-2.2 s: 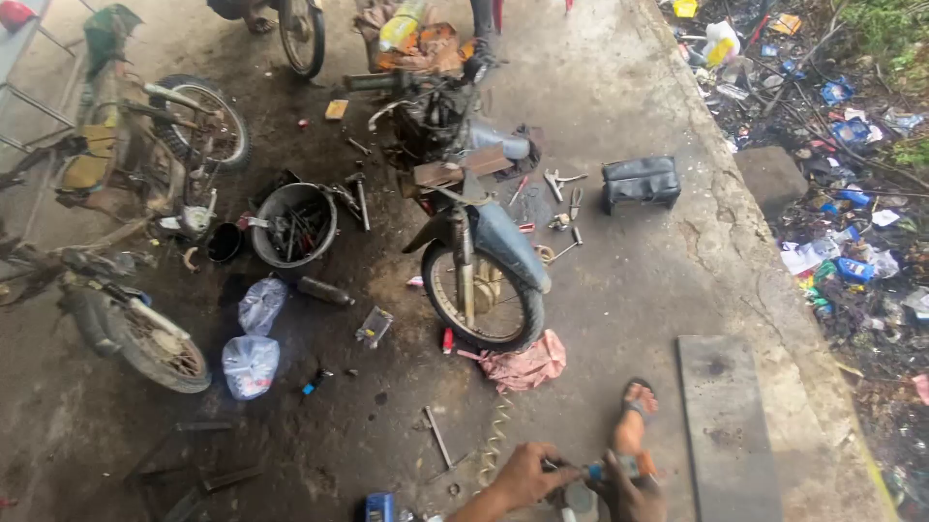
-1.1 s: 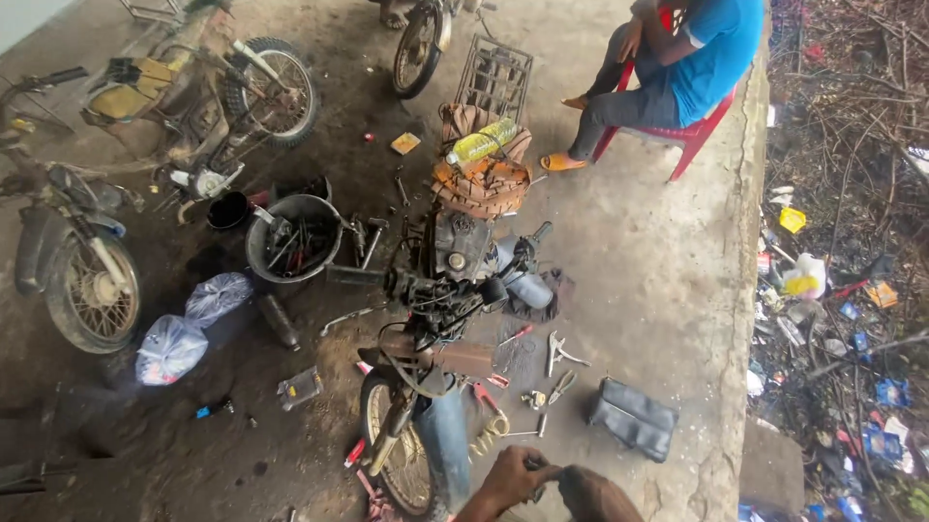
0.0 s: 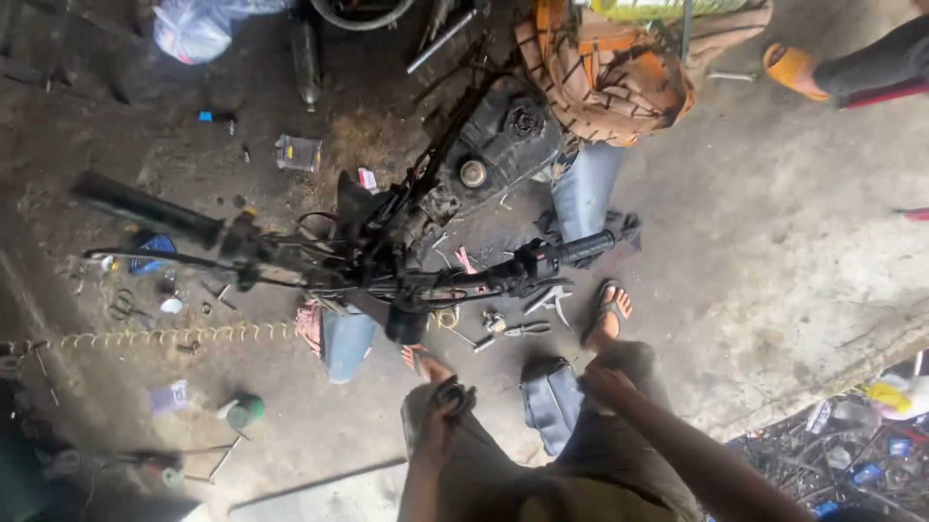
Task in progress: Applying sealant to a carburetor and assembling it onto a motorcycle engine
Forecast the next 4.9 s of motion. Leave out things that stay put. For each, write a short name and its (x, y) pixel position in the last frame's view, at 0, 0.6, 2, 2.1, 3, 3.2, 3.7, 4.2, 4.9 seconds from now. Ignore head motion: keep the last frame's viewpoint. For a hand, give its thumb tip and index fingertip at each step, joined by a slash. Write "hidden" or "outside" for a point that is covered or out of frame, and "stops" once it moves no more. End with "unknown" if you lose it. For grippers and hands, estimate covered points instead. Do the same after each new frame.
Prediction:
metal carburetor float bowl: (451, 397) (481, 407) (470, 340) (474, 348) (477, 327) (480, 325) (490, 327) (475, 297) (482, 292)
left hand: (458, 399)/(454, 379) (481, 417)/(486, 392) (476, 353)/(469, 332) (485, 362)/(475, 341) (472, 334)/(471, 323) (474, 329)/(475, 321) (487, 334)/(488, 328) (495, 331)/(483, 312) (471, 325)/(483, 307)
right hand: (587, 399)/(591, 396) (599, 405)/(590, 388) (489, 303)/(491, 295) (476, 318)/(474, 306) (484, 315)/(473, 316) (487, 314)/(478, 318) (498, 317)/(485, 315) (486, 305)/(482, 288) (493, 292)/(487, 283)

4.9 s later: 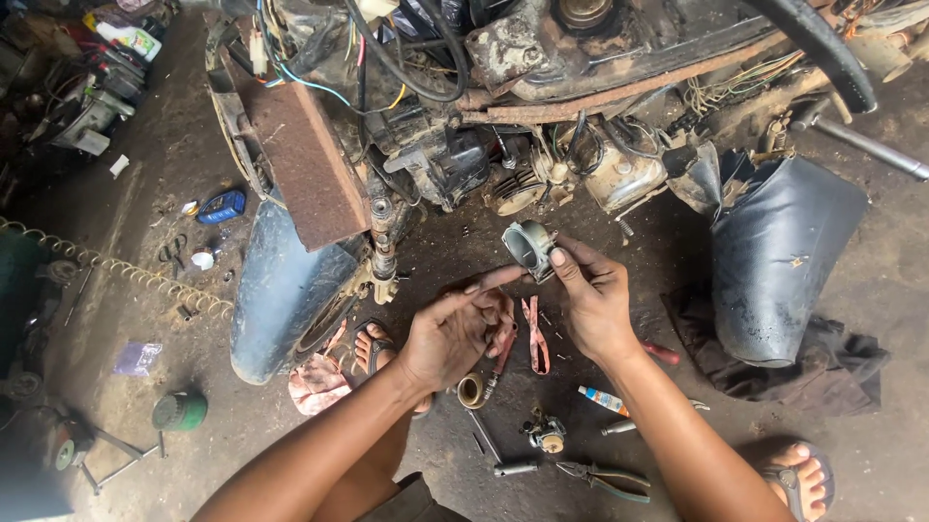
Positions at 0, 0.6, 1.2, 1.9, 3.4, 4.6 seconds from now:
metal carburetor float bowl: (530, 249) (478, 291) (427, 294) (449, 306) (450, 341) (455, 344)
thin black rubber gasket ring: hidden hidden (630, 374) (630, 374) (496, 313) (502, 310)
left hand: (475, 288)/(519, 271) (485, 279)/(496, 269) (424, 255)/(441, 276) (463, 265)/(471, 279) (485, 328)/(486, 336) (489, 322)/(488, 334)
right hand: (553, 252)/(547, 236) (507, 280)/(489, 309) (633, 365)/(644, 362) (671, 352)/(677, 354) (492, 329)/(484, 327) (502, 305)/(510, 329)

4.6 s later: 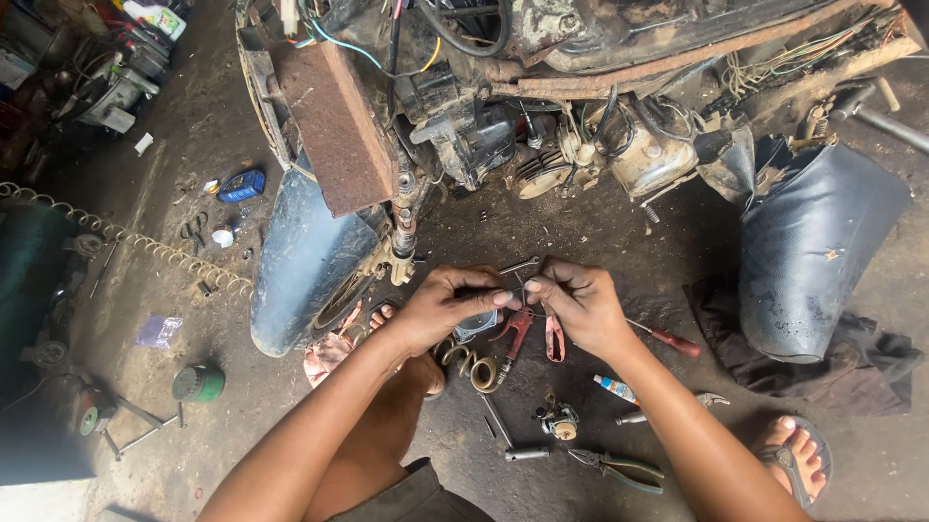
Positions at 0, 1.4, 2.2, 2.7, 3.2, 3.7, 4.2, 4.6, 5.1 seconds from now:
metal carburetor float bowl: (479, 315) (468, 310) (459, 306) (465, 298) (468, 299) (474, 296) (494, 308) (504, 313) (513, 320)
thin black rubber gasket ring: (521, 291) (517, 280) (511, 286) (513, 286) (524, 285) (500, 291) (507, 299) (514, 308) (521, 319)
left hand: (515, 293)/(513, 306) (502, 289)/(503, 288) (497, 291)/(490, 281) (508, 306)/(502, 287) (510, 296)/(502, 276) (446, 231)/(466, 253) (504, 269)/(480, 267) (507, 275)/(499, 279) (491, 259)/(508, 295)
right hand: (527, 279)/(534, 305) (550, 270)/(538, 268) (560, 272)/(540, 285) (530, 278)/(525, 263) (531, 278)/(527, 269) (508, 296)/(502, 290) (513, 304)/(508, 299) (507, 307)/(505, 300) (503, 306)/(500, 299)

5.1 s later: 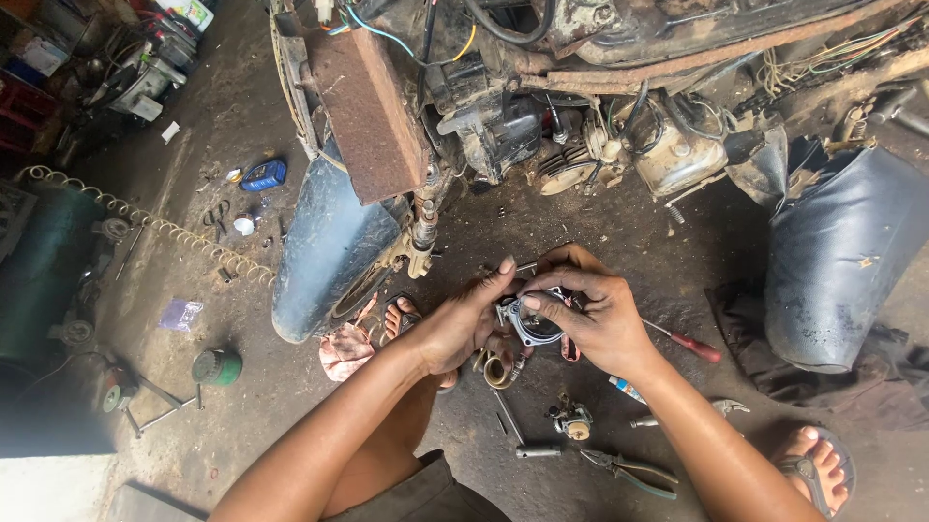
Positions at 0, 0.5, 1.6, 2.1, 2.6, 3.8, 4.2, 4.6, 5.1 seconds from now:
metal carburetor float bowl: (536, 316) (546, 312) (523, 269) (521, 286) (521, 295) (525, 300) (523, 304) (526, 307) (518, 311)
thin black rubber gasket ring: (539, 318) (546, 309) (523, 271) (521, 286) (521, 295) (525, 300) (523, 304) (526, 307) (518, 311)
left hand: (517, 254)/(530, 291) (528, 316)/(530, 291) (513, 286)/(522, 246) (515, 307)/(521, 262) (528, 293)/(535, 264) (517, 290)/(531, 270) (514, 288)/(531, 278) (516, 296)/(532, 279) (518, 289)/(529, 279)
right hand: (526, 301)/(523, 294) (526, 299)/(526, 283) (534, 286)/(545, 249) (542, 277)/(540, 264) (534, 283)/(539, 282) (534, 285)/(541, 292) (536, 288)/(546, 296) (539, 288)/(548, 299) (540, 296)/(545, 304)

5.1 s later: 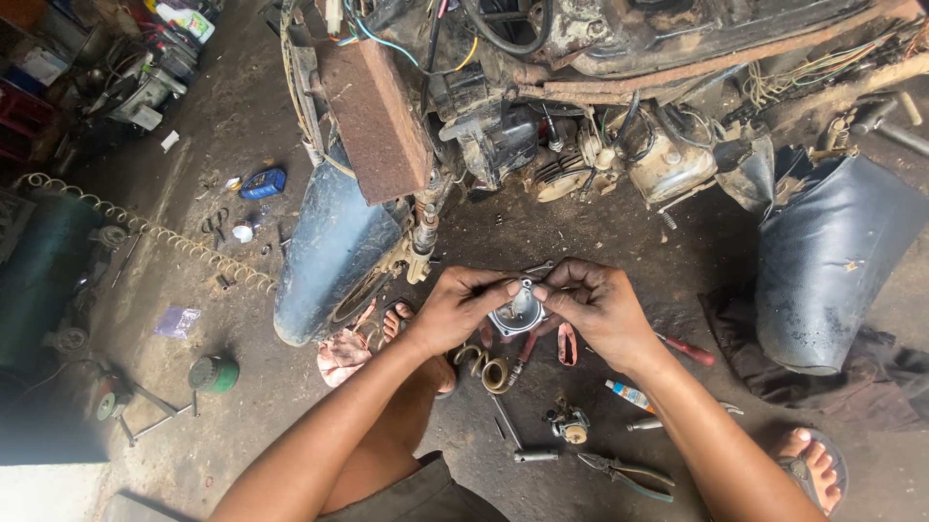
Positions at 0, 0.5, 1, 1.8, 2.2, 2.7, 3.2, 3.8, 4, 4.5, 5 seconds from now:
metal carburetor float bowl: (517, 307) (511, 308) (508, 298) (503, 288) (505, 287) (512, 298) (512, 305) (509, 299) (512, 299) (512, 309) (513, 323)
thin black rubber gasket ring: (517, 307) (511, 308) (508, 298) (503, 288) (505, 287) (512, 298) (512, 305) (509, 299) (512, 299) (512, 309) (513, 323)
left hand: (517, 286)/(527, 277) (517, 289)/(519, 290) (516, 272)/(521, 265) (487, 263)/(518, 254) (497, 271)/(516, 256) (509, 271)/(520, 258) (514, 277)/(527, 269) (493, 262)/(499, 282) (493, 267)/(508, 278) (501, 274)/(513, 282) (508, 298)/(526, 294)
right hand: (537, 292)/(542, 301) (534, 293)/(535, 301) (526, 292)/(526, 287) (526, 296)/(528, 284) (531, 300)/(534, 289) (528, 290)/(530, 299) (523, 290)/(529, 307) (534, 289)/(536, 308) (534, 287)/(535, 306) (533, 293)/(540, 313) (522, 303)/(533, 324)

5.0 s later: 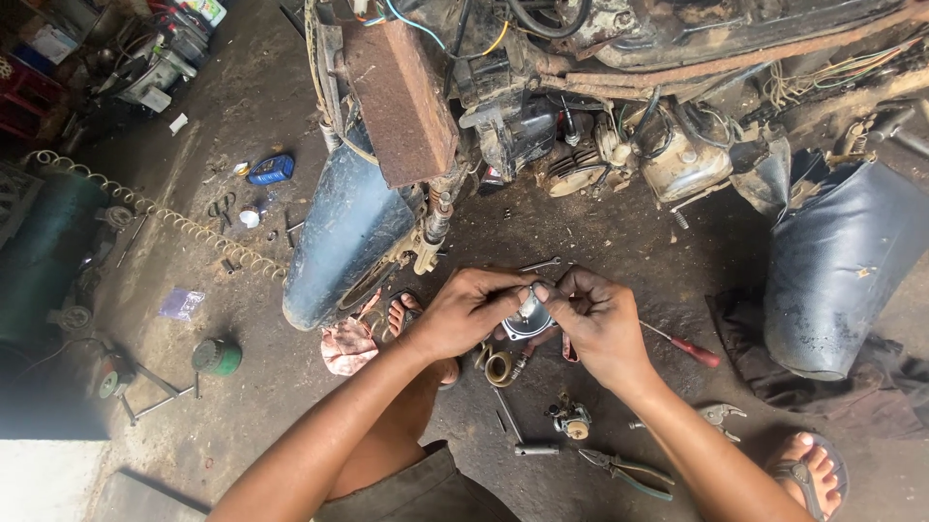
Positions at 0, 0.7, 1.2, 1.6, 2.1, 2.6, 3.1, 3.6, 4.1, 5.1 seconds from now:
metal carburetor float bowl: (527, 312) (521, 314) (526, 315) (520, 308) (526, 296) (498, 266) (493, 262) (485, 251) (535, 267) (551, 257)
thin black rubber gasket ring: (527, 312) (521, 314) (526, 315) (520, 308) (526, 296) (499, 264) (494, 260) (486, 245) (538, 262) (553, 252)
carburetor body with cream float: (572, 419) (572, 419) (572, 419) (572, 419) (572, 419) (572, 419) (564, 416) (573, 306) (564, 205) (576, 202)
left hand: (523, 287)/(540, 284) (530, 283)/(522, 308) (531, 281)/(514, 314) (507, 264)/(521, 292) (510, 279)/(533, 270) (483, 258)/(497, 245) (469, 238)/(506, 255) (475, 301)/(492, 231) (524, 329)/(538, 250) (548, 312)/(553, 239)
right hand: (536, 293)/(547, 314) (531, 289)/(534, 317) (532, 291)/(535, 318) (536, 280)/(535, 313) (548, 279)/(548, 295) (549, 292)/(552, 303) (546, 417)/(563, 389) (581, 301)/(593, 280) (587, 189)/(614, 159) (624, 194)/(600, 159)

